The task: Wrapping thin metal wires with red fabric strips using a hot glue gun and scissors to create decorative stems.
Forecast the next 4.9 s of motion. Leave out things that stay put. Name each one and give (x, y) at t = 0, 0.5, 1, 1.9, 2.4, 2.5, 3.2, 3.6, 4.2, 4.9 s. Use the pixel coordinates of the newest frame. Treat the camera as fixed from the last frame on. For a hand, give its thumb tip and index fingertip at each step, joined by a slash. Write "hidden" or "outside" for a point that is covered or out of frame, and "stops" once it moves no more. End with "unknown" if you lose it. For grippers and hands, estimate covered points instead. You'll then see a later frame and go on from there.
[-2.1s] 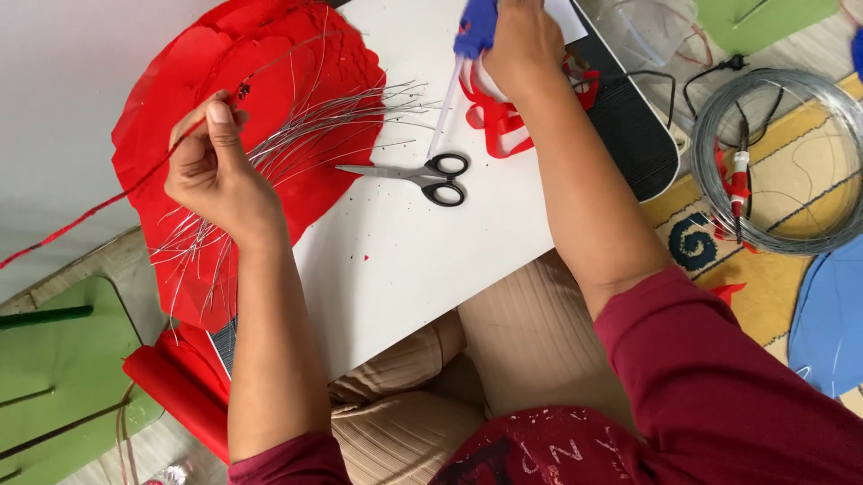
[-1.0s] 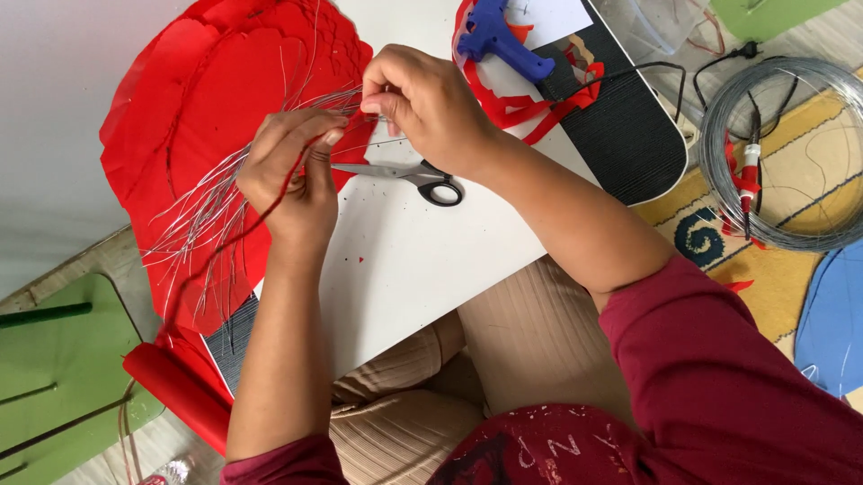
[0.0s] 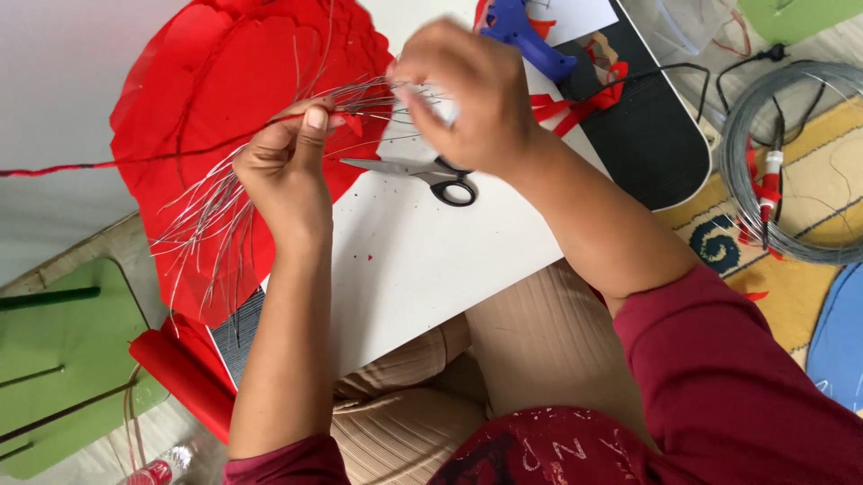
blue hot glue gun: (512, 26) (512, 26) (512, 26) (512, 26) (512, 26) (512, 26) (506, 13) outside (347, 116) (361, 102)
wire wrapped in red fabric: (222, 145) (225, 150) (287, 188) (242, 129) (237, 155) (240, 155) (189, 162) (170, 156) (171, 155) (182, 145)
left hand: (319, 112)/(329, 109) (326, 115)/(338, 121) (353, 125)/(358, 124) (317, 120)/(321, 119) (357, 139)/(346, 126) (360, 135)/(351, 122) (266, 94)/(272, 90) (211, 94)/(224, 88) (218, 85)/(232, 87) (223, 88)/(240, 88)
right hand: (401, 80)/(399, 78) (361, 113)/(367, 121) (391, 125)/(392, 128) (378, 127)/(386, 124) (382, 126)/(392, 127) (380, 122)/(390, 123) (516, 43)/outside outside (376, 147)/(361, 118) (380, 139)/(378, 120)

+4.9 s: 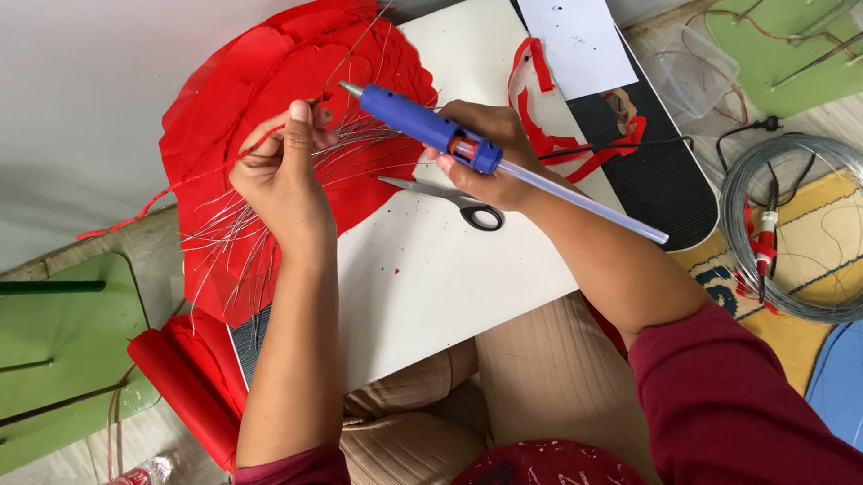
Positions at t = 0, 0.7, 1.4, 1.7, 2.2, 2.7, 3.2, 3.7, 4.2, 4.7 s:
blue hot glue gun: (426, 127) (422, 140) (482, 75) (454, 116) (442, 123) (444, 122) (438, 125) (442, 125) (456, 110) (513, 69)
wire wrapped in red fabric: (254, 148) (260, 146) (270, 138) (285, 131) (280, 136) (281, 138) (286, 135) (286, 137) (290, 129) (288, 125)
left hand: (300, 102)/(312, 104) (302, 105)/(314, 111) (301, 110)/(317, 110) (296, 107)/(320, 115) (303, 112)/(327, 117) stops
right hand: (431, 161)/(429, 144) (440, 164)/(427, 140) (470, 99)/(489, 80) (459, 154)/(460, 140) (439, 153)/(459, 150) (437, 151)/(458, 151) (439, 156)/(454, 147) (438, 157)/(455, 148) (457, 136)/(478, 121) (522, 101)/(542, 61)

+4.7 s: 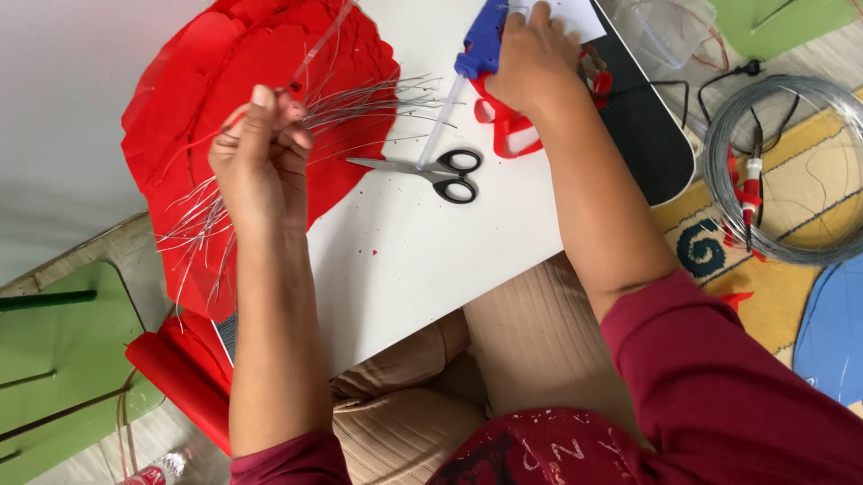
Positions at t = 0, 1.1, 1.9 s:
blue hot glue gun: (484, 38) (507, 44) (507, 44)
wire wrapped in red fabric: (240, 116) (316, 147) (322, 160)
left hand: (256, 95)/(282, 102) (355, 122)/(376, 130) (383, 131)/(387, 124)
right hand: (495, 71)/(512, 26) (389, 100)/(406, 99) (387, 118)/(408, 94)

